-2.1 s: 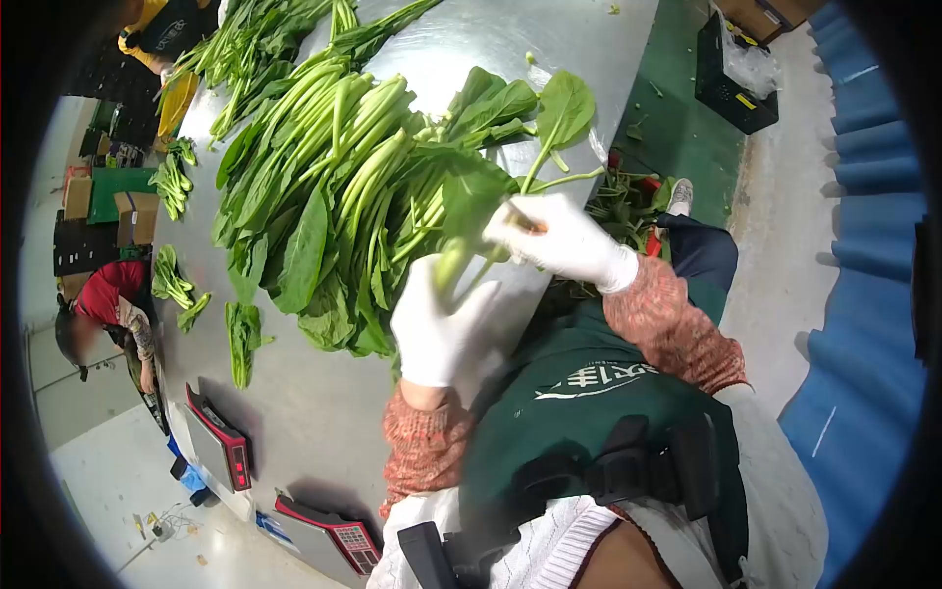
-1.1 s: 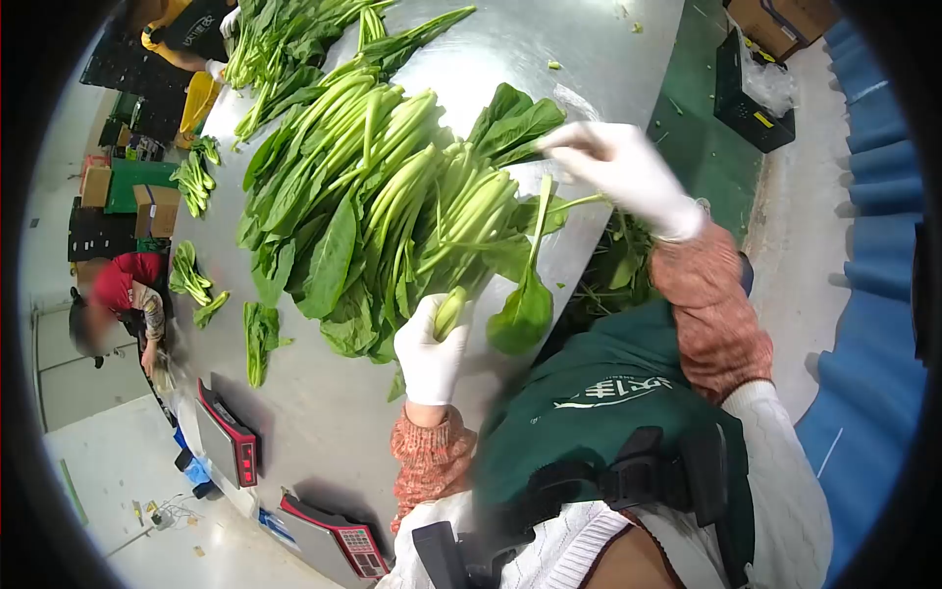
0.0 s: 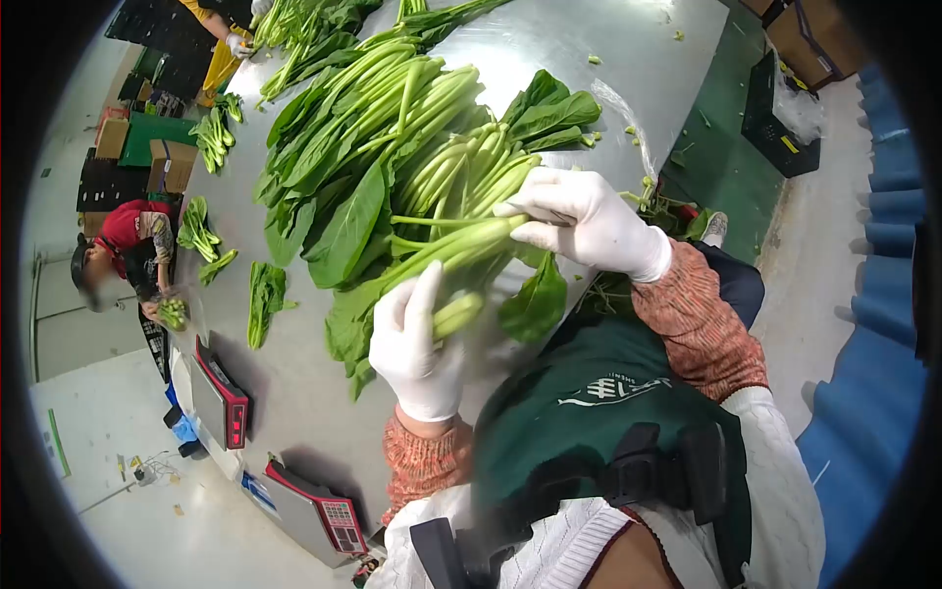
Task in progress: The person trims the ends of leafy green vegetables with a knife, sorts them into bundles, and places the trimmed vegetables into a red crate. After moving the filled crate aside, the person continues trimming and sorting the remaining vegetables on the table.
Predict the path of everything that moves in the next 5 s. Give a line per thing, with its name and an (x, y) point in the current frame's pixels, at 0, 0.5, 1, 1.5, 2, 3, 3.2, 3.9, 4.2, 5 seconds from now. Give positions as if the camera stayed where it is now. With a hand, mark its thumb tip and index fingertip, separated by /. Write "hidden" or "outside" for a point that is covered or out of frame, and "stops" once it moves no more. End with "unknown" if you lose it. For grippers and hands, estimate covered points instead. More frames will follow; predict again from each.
knife with orange handle: (547, 192) (548, 262) (600, 204) (575, 236) (533, 159) (593, 213) (593, 227) (600, 236) (586, 236) (535, 227)
bunch of leafy green stalks: (455, 314) (481, 282) (439, 300) (356, 341) (380, 335) (490, 316) (497, 307) (443, 309) (384, 328) (370, 355)
left hand: (454, 299)/(443, 267) (493, 281)/(484, 257) (475, 294)/(455, 276) (388, 318)/(373, 303) (406, 316)/(391, 301) (503, 289)/(485, 266) (513, 290)/(495, 267) (481, 310)/(459, 284) (287, 432)/(259, 384) (287, 347)/(283, 326)
right hand: (517, 233)/(502, 211) (556, 251)/(527, 212) (577, 207)/(561, 207) (562, 235)/(562, 226) (524, 167)/(524, 156) (532, 246)/(534, 227) (535, 254)/(536, 236) (586, 233)/(572, 223) (568, 233)/(556, 225) (510, 237)/(525, 244)

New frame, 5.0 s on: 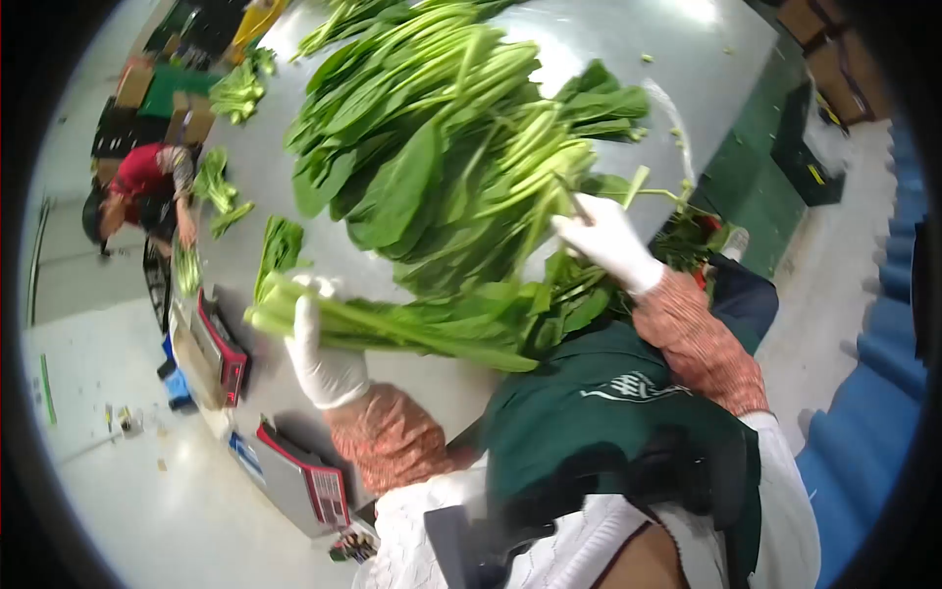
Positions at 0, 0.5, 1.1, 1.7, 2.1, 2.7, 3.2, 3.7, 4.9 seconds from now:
knife with orange handle: (580, 211) (571, 270) (569, 198) (566, 144) (666, 218) (651, 255) (627, 241) (606, 307) (582, 233)
bunch of leafy green stalks: (397, 321) (468, 284) (360, 303) (391, 272) (440, 331) (547, 298) (536, 298) (513, 338) (383, 314)
left hand: (307, 302)/(304, 279) (481, 279)/(458, 253) (396, 286)/(370, 283) (435, 257)/(409, 250) (464, 309)/(455, 287) (548, 300)/(545, 268) (523, 303)/(529, 269) (516, 360)/(530, 325) (403, 310)/(392, 283)
right hand: (555, 216)/(567, 227) (546, 280)/(536, 251) (545, 65)/(530, 46) (530, 148)/(532, 145) (616, 257)/(599, 224) (614, 247)/(600, 216) (614, 242)/(597, 226) (597, 317)/(567, 302) (594, 243)/(580, 218)

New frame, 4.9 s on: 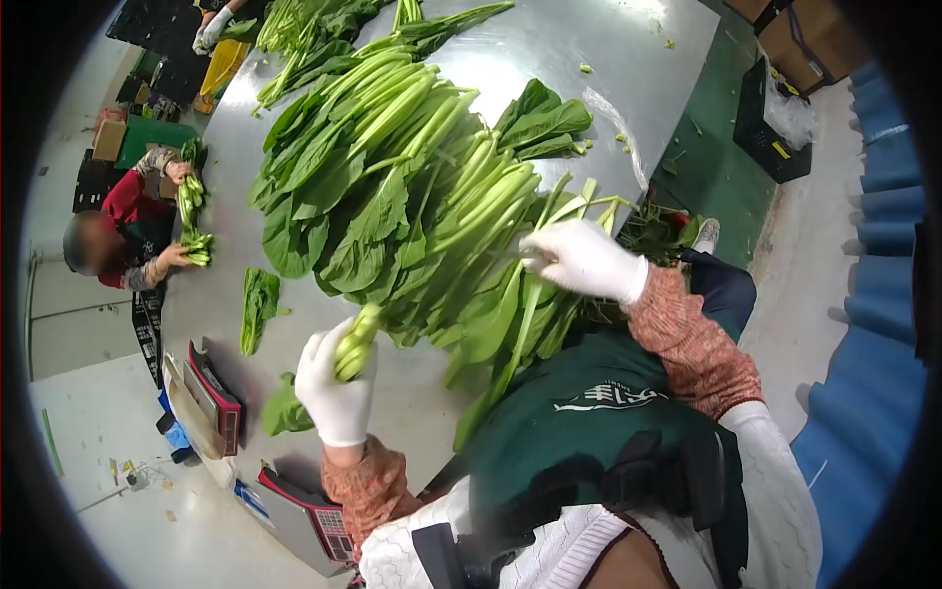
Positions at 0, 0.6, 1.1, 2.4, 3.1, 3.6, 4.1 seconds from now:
knife with orange handle: (530, 255) (512, 142) (551, 255) (509, 298) (548, 246) (548, 240) (549, 234)
bunch of leafy green stalks: (350, 353) (357, 365) (483, 350) (446, 357) (302, 387) (286, 335) (258, 304)
left hand: (369, 348)/(354, 325) (384, 356)/(360, 328) (468, 347)/(478, 313) (476, 372)/(472, 343) (222, 415)/(197, 385) (246, 380)/(247, 370) (234, 339)/(209, 350)
right hand: (543, 262)/(526, 241) (495, 155)/(485, 125) (509, 270)/(520, 247) (471, 331)/(480, 301) (517, 256)/(512, 222) (528, 247)/(522, 232) (529, 245)/(527, 239)

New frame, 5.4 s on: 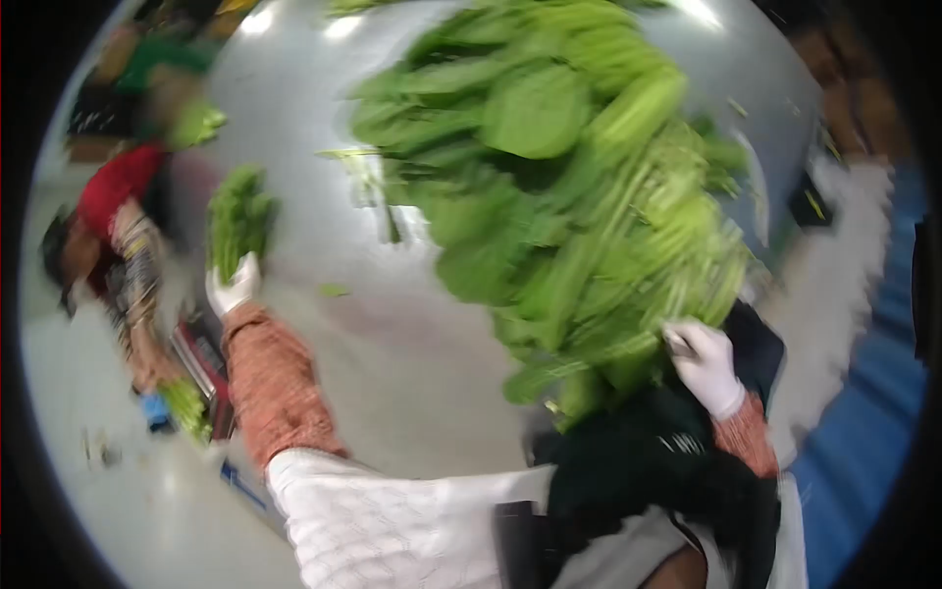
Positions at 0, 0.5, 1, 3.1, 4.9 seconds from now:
knife with orange handle: hidden (677, 342) (704, 339) hidden hidden
bunch of leafy green stalks: (240, 224) (254, 248) stops
heap of loose trimmed leaves: hidden (626, 348) (660, 325) (692, 259) (706, 257)
left hand: (258, 247)/(248, 250) (321, 352)/(333, 338) (641, 389)/(621, 358) (626, 342)/(632, 352) unknown
right hand: (674, 337)/(671, 330) (660, 350)/(666, 322) (691, 347)/(697, 321) (673, 252)/(667, 231) unknown

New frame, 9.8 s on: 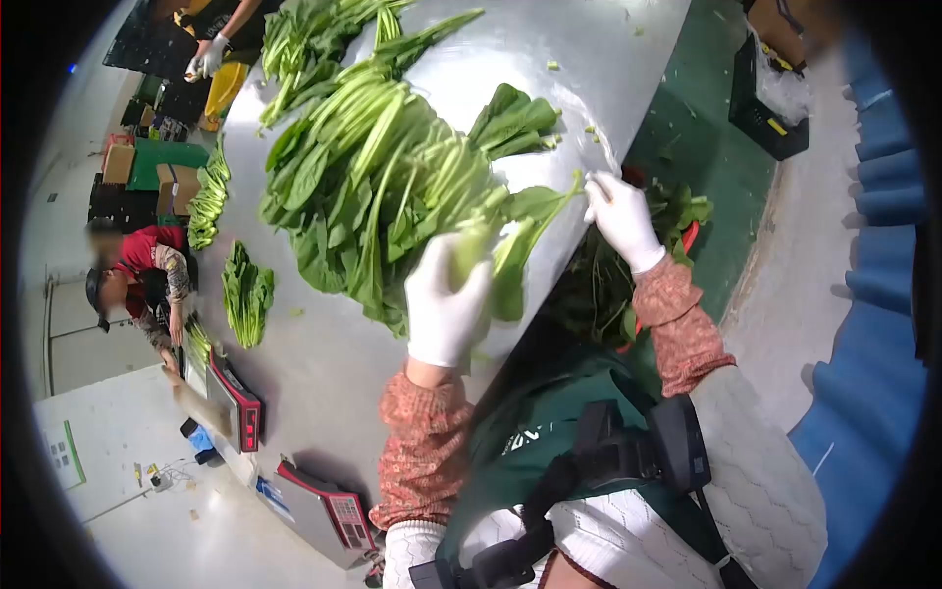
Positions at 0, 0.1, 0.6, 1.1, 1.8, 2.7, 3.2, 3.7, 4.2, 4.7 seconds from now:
knife with orange handle: (599, 187) (626, 169) (538, 220) (483, 254) (573, 204) (545, 255) (553, 216) (563, 165) (517, 239) (570, 191)
bunch of leafy green stalks: (471, 253) (441, 263) (376, 335) (427, 298) (377, 320) (323, 347) (335, 348) (330, 358) (396, 329) (395, 315)
left hand: (482, 264)/(472, 244) (455, 268)/(446, 251) (398, 316)/(396, 314) (448, 296)/(436, 276) (395, 317)/(395, 301) (348, 323)/(340, 323) (358, 325)/(351, 324) (357, 334)/(348, 332) (453, 305)/(441, 277) (416, 305)/(400, 287)
right hand: (592, 186)/(589, 178) (606, 172)/(601, 168) (522, 240)/(521, 228) (459, 275)/(453, 259) (545, 208)/(538, 204) (512, 275)/(490, 265) (482, 205)/(474, 174) (526, 169)/(529, 169) (484, 263)/(481, 254) (546, 200)/(541, 197)

